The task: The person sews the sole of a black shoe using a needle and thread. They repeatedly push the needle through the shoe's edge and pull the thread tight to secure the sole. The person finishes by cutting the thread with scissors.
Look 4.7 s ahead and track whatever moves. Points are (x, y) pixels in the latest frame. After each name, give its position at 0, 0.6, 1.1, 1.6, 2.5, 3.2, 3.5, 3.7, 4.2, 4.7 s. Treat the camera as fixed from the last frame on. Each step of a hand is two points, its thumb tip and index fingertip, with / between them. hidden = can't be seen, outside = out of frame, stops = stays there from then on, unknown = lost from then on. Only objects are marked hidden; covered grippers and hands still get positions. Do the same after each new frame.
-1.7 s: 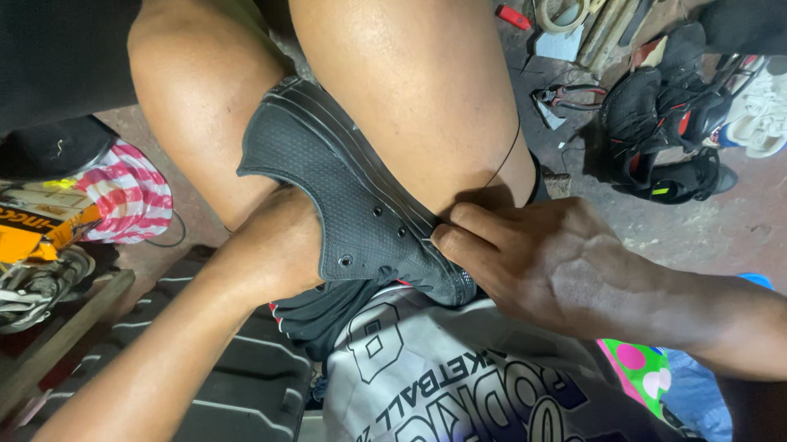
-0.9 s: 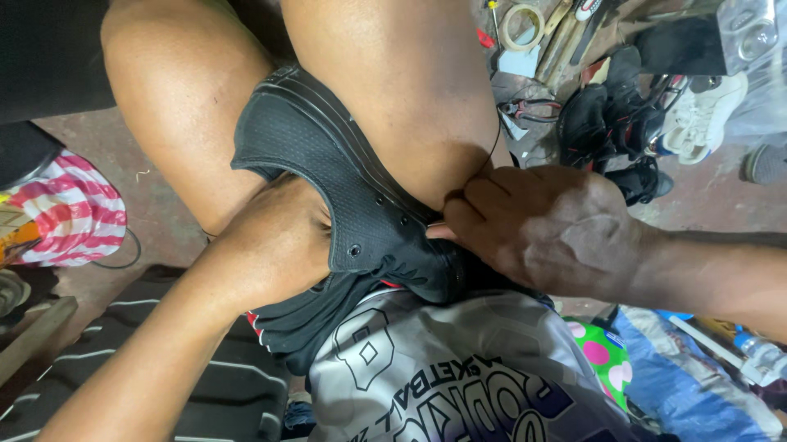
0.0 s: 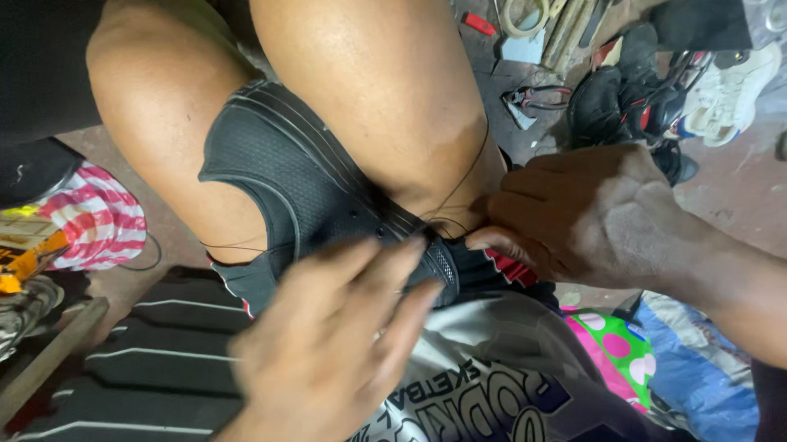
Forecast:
sewing awl needle: (450, 224) (452, 238) (422, 239) (437, 238) (468, 238) (427, 225) (431, 238) hidden hidden hidden
black thread: (461, 184) (493, 134) (486, 138) (472, 162) (494, 167) (493, 167) (490, 165) (493, 166) (448, 207) (483, 143)
left hand: (421, 288)/(397, 251) (382, 244)/(379, 206) (447, 280)/(384, 150) (453, 281)/(382, 141) (287, 248)/(286, 223) (143, 211)/(151, 221) (321, 248)/(320, 226) (321, 245)/(296, 239) (288, 253)/(286, 237) (329, 268)/(323, 244)
right hand: (476, 238)/(509, 223) (464, 229)/(472, 228) (437, 234)/(439, 223) (566, 156)/(552, 140) (442, 281)/(429, 200) (400, 270)/(400, 197) (436, 288)/(424, 181) (473, 290)/(450, 191) (465, 229)/(481, 227) (417, 226)/(445, 236)

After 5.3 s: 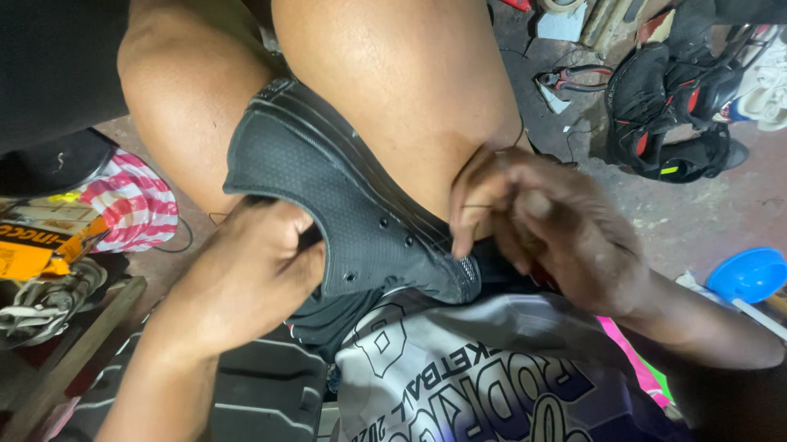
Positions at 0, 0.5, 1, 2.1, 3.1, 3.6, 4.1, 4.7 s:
black low-top shoe: (347, 196) (347, 202) (320, 221) (302, 219) (297, 223) (292, 199) (292, 193) (303, 199)
sewing awl needle: hidden hidden (442, 229) (391, 262) (392, 258) (391, 235) hidden hidden
black thread: (480, 206) (464, 205) (485, 175) (485, 175) (485, 175) (485, 175) (485, 175) (484, 162)
left hand: (315, 248)/(298, 259) (326, 236)/(348, 212) (342, 295)/(329, 235) (350, 273)/(346, 255) (354, 268)/(348, 254) (370, 247)/(355, 243) (365, 235)/(342, 258) (309, 252)/(304, 239)
right hand: (532, 195)/(480, 225) (534, 202)/(509, 190) (497, 240)/(467, 219) (442, 291)/(408, 258) (447, 279)/(407, 245) (456, 273)/(408, 223) (434, 271)/(389, 233) (429, 240)/(421, 230)

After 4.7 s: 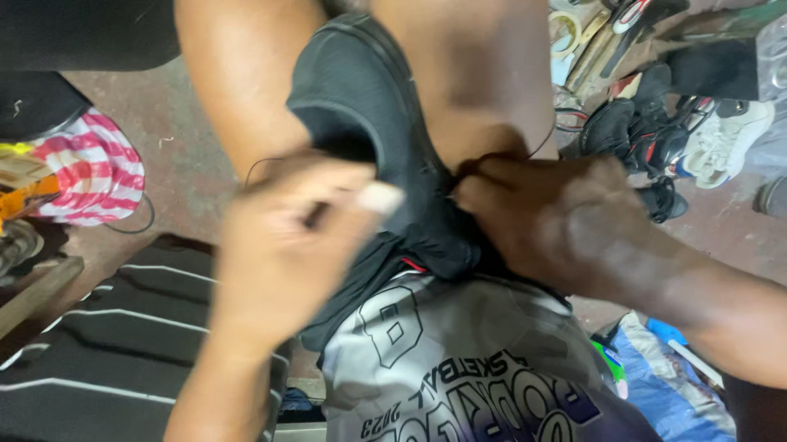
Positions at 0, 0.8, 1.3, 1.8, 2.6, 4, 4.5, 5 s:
black low-top shoe: (391, 141) (409, 161) (400, 161) (403, 157) (397, 153) (427, 127) stops
sewing awl needle: hidden (472, 207) (464, 212) (468, 207) (483, 194) (477, 214) (481, 219) (486, 224)
black thread: (541, 145) (550, 148) (545, 157) (540, 161) (467, 182) (557, 130) (519, 168) (550, 137)
left hand: (376, 203)/(367, 192) (350, 196)/(344, 193) (393, 215)/(387, 208) (417, 203)/(409, 155) (402, 208)/(402, 189) (444, 211)/(442, 186) (446, 209)/(462, 142) (449, 211)/(458, 138)
right hand: (482, 213)/(477, 202) (496, 215)/(487, 205) (500, 222)/(481, 205) (492, 233)/(487, 206) (470, 222)/(530, 194) (499, 202)/(488, 182) (539, 230)/(539, 205) (498, 228)/(509, 214)

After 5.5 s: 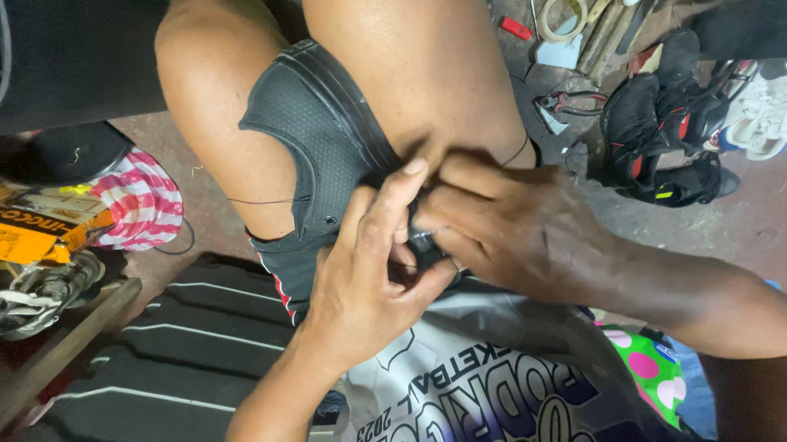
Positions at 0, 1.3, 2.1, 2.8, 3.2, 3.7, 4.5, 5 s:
black low-top shoe: (344, 153) (357, 176) (349, 159) (355, 170) (347, 167) (352, 170) (356, 169) (348, 164)
sewing awl needle: (423, 233) hidden (438, 215) (438, 224) (431, 223) (473, 248) (527, 217) (483, 211)
black thread: (516, 152) (456, 199) (504, 171) (513, 172) (511, 169) (507, 172) (524, 134) (515, 145)
left hand: (453, 265)/(411, 155) (311, 206)/(311, 185) (294, 222)/(301, 200) (334, 223)/(351, 207) (347, 207)/(334, 190) (316, 225)/(288, 223) (339, 220)/(319, 222) (366, 205)/(353, 181)
right hand: (439, 228)/(440, 216) (487, 237)/(476, 162) (406, 262)/(411, 184) (411, 263)/(411, 180) (408, 260)/(410, 182) (463, 280)/(450, 176) (482, 231)/(493, 233) (453, 218)/(461, 235)

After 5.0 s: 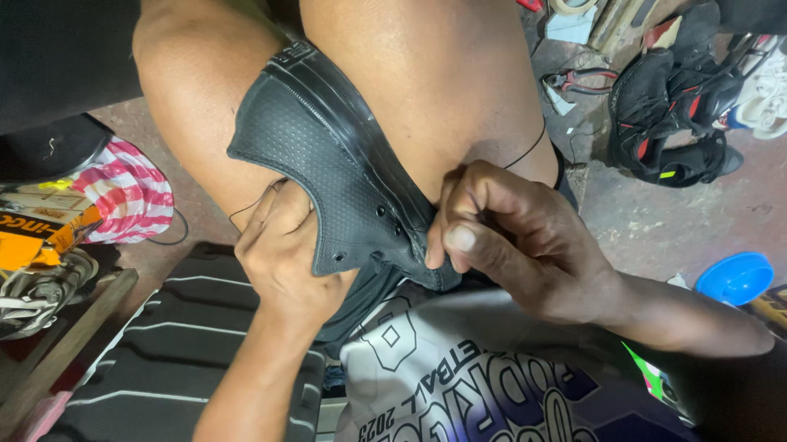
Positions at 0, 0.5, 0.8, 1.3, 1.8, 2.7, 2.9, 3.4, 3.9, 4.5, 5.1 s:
black low-top shoe: (344, 172) (351, 173) (355, 179) (356, 175) (356, 175) (353, 180) (356, 185) (345, 190) (324, 194) (308, 225) (311, 220)
sewing awl needle: (492, 223) (561, 209) (560, 206) (558, 202) (538, 209) (505, 220) (524, 228) hidden hidden hidden hidden
black thread: (526, 150) (483, 218) (499, 213) (532, 133) (541, 119) (502, 101) (505, 118) (511, 129) (473, 233) (491, 184) (451, 279)
left hand: (364, 211)/(350, 188) (341, 254)/(306, 268) (333, 252)/(343, 217) (374, 231)/(368, 205) (374, 233)/(368, 207) (387, 220)/(369, 198) (391, 229)/(363, 223) (283, 236)/(289, 233) (326, 251)/(321, 235) (309, 277)/(315, 259) (298, 271)/(313, 245)
right hand: (460, 233)/(468, 248) (523, 215)/(524, 225) (555, 196)/(548, 212) (522, 218)/(531, 237) (498, 195)/(510, 218) (436, 250)/(460, 229) (470, 247)/(484, 233) (519, 215)/(526, 219) (563, 207)/(557, 226) (401, 285)/(382, 275) (494, 280)/(500, 280)

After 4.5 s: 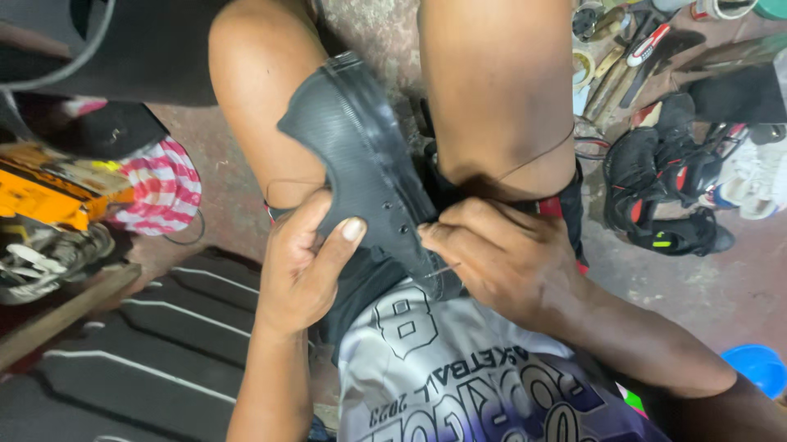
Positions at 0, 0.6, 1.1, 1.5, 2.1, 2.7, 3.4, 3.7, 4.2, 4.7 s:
black low-top shoe: (366, 178) (367, 178) (381, 171) (398, 162) (404, 139) (395, 150) (395, 150) (395, 150) (392, 130) (413, 142)
black thread: (531, 160) (484, 245) (506, 230) (532, 235) (518, 215) (507, 168) (472, 219) (478, 215) (506, 212) (551, 214)
left hand: (357, 225)/(363, 214) (346, 221)/(361, 206) (359, 206)/(369, 201) (374, 193)/(365, 171) (471, 222)/(459, 204) (417, 187)/(410, 196) (248, 149)/(271, 161) (314, 155)/(335, 145) (455, 237)/(443, 177) (433, 203)/(429, 192)
right hand: (437, 247)/(424, 230) (524, 247)/(530, 248) (562, 229)/(562, 234) (600, 237)/(592, 237) (598, 226)/(589, 247) (621, 197)/(606, 199) (487, 227)/(492, 220) (503, 221)/(508, 214) (567, 218)/(569, 223) (642, 224)/(643, 224)

